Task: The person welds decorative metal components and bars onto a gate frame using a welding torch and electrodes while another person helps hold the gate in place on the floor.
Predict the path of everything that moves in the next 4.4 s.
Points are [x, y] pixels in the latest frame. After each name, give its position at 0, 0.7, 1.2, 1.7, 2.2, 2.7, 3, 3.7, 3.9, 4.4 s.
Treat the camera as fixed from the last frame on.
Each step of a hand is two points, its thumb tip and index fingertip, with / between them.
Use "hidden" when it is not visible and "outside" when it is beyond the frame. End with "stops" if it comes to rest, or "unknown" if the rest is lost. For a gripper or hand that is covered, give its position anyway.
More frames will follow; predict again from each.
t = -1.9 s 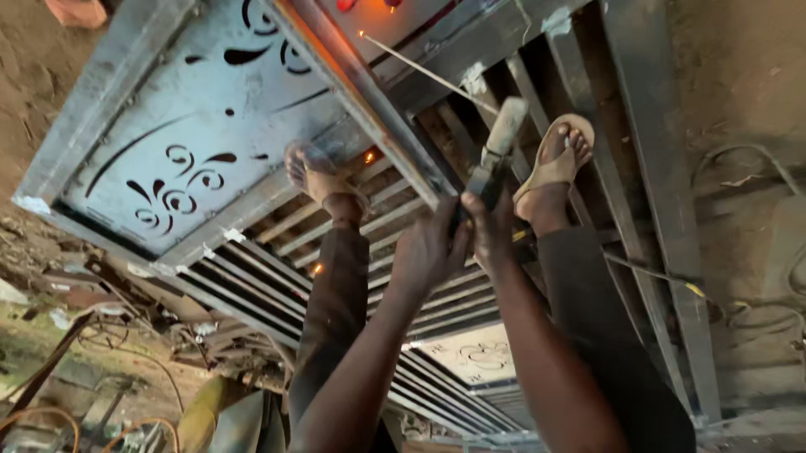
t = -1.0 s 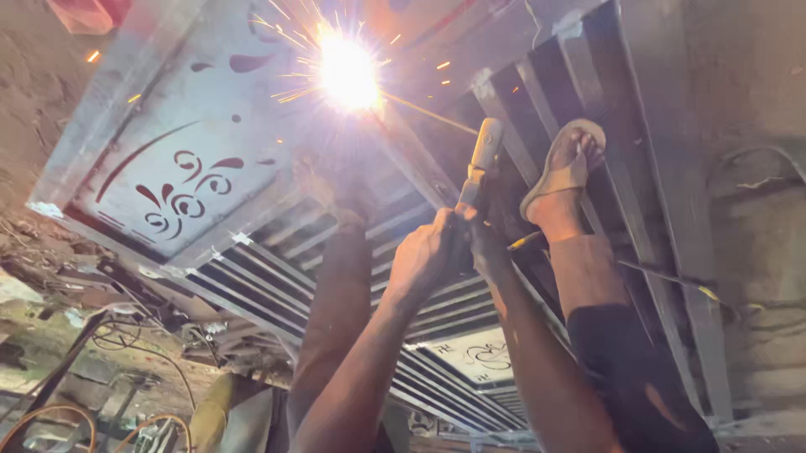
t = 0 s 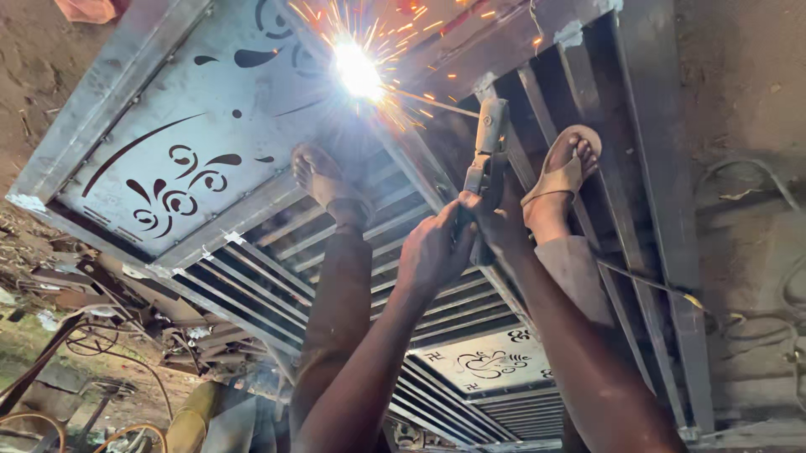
welding electrode holder with rod: [485, 161] [468, 171] [458, 185] [489, 143] [491, 136] [492, 139] [492, 140] [491, 138] [487, 135] [483, 130]
left hand: [472, 229]/[462, 204] [454, 216]/[442, 220] [440, 235]/[427, 225] [480, 190]/[462, 189] [490, 179]/[476, 188] [488, 183]/[473, 189] [487, 186]/[468, 189] [486, 187]/[476, 190] [480, 176]/[464, 178] [475, 177]/[459, 175]
right hand: [464, 194]/[475, 168] [451, 202]/[463, 181] [435, 210]/[463, 184] [473, 164]/[477, 159] [485, 153]/[490, 139] [480, 161]/[483, 153] [481, 164]/[484, 146] [476, 166]/[486, 129] [471, 160]/[480, 124] [469, 163]/[476, 130]

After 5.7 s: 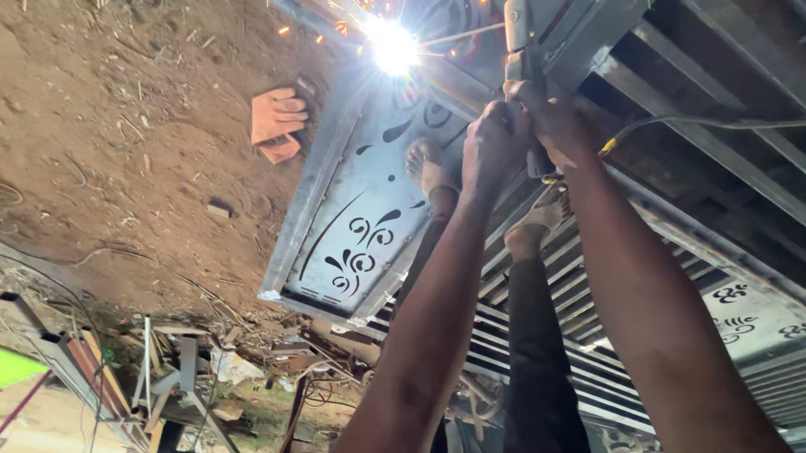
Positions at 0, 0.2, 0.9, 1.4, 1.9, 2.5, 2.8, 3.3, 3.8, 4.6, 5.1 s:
right hand: [514, 89]/[512, 73] [510, 86]/[513, 78] [504, 92]/[502, 71] [502, 92]/[510, 64] [501, 91]/[501, 71] [504, 90]/[504, 70] [502, 91]/[500, 76] [505, 88]/[500, 66] [506, 87]/[504, 72] [500, 85]/[499, 75] [500, 77]/[500, 70]

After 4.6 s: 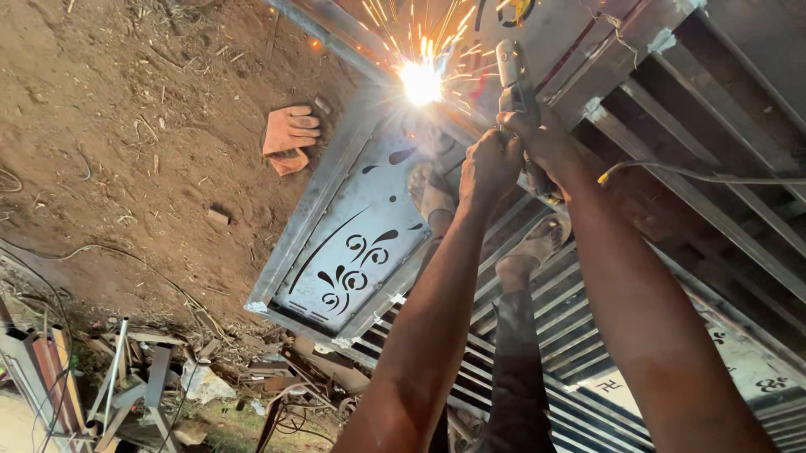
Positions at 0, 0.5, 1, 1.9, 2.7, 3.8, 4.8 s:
welding electrode holder with rod: [515, 93] [514, 88] [506, 88] [462, 203] [463, 194] stops
left hand: [517, 138]/[511, 147] [519, 131]/[514, 140] [501, 152]/[498, 140] [491, 214]/[505, 200] [493, 198]/[507, 190] [486, 201]/[501, 191] [489, 204]/[500, 195]
right hand: [505, 118]/[504, 109] [506, 109]/[506, 104] [497, 130]/[509, 111] [475, 234]/[478, 205] [470, 230]/[477, 209] stops

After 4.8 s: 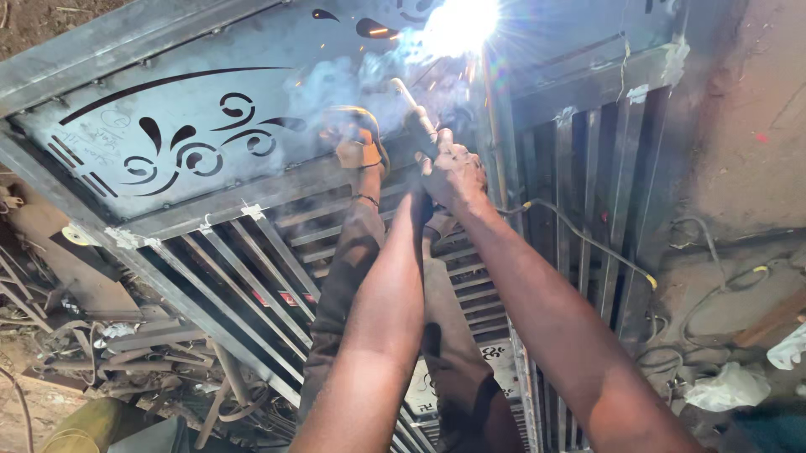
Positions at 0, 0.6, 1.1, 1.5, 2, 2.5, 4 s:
welding electrode holder with rod: [422, 123] [423, 123] [424, 122] [419, 124] [516, 57] outside outside
left hand: [429, 153]/[439, 152] [429, 151]/[439, 150] [432, 154]/[442, 154] [433, 152]/[442, 152] [474, 126]/[461, 105] outside outside
right hand: [422, 157]/[442, 142] [421, 157]/[444, 147] [422, 157]/[444, 143] [423, 157]/[447, 145] [491, 107]/[522, 81] outside outside

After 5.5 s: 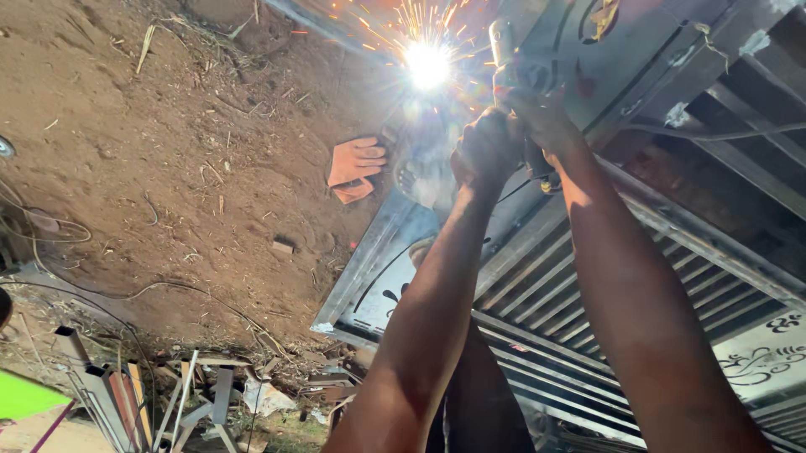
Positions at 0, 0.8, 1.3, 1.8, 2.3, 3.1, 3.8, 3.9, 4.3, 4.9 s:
welding electrode holder with rod: [508, 76] [511, 71] [513, 51] [485, 68] [395, 148] [415, 126] stops
left hand: [517, 119]/[503, 126] [526, 105]/[518, 104] [542, 85]/[527, 74] [498, 119]/[485, 109] [451, 158]/[447, 147] [436, 141]/[470, 135] [430, 143]/[461, 138] [429, 143]/[458, 138] [423, 150]/[431, 148] [436, 151]/[423, 157]
right hand: [509, 116]/[501, 94] [508, 86]/[521, 79] [516, 87]/[540, 73] [493, 116]/[522, 76] [413, 174]/[408, 140] [423, 161]/[422, 124] [427, 162]/[430, 127] stops

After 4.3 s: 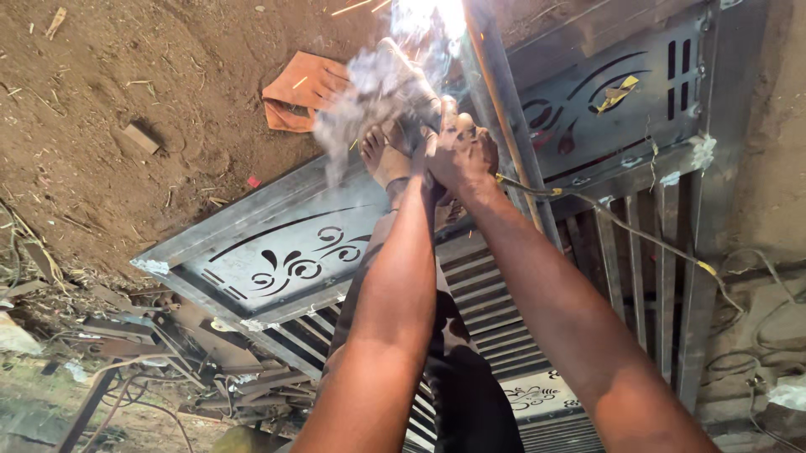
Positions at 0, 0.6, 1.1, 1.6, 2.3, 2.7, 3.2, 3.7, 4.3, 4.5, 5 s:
welding electrode holder with rod: [419, 84] [419, 88] [419, 86] [425, 87] [422, 88] [424, 93] [424, 96] [492, 33] outside outside outside
left hand: [417, 119]/[416, 121] [421, 127]/[397, 126] [434, 131]/[410, 126] [418, 134]/[381, 123] [416, 135]/[382, 122] [416, 128]/[387, 118] [429, 126]/[418, 121] [496, 104]/[467, 100] outside outside outside
right hand: [426, 138]/[448, 100] [426, 136]/[450, 99] [429, 138]/[454, 98] [432, 139]/[457, 100] [430, 139]/[455, 100] [430, 139]/[456, 104] [428, 138]/[454, 106] [484, 96]/[478, 89] outside outside outside

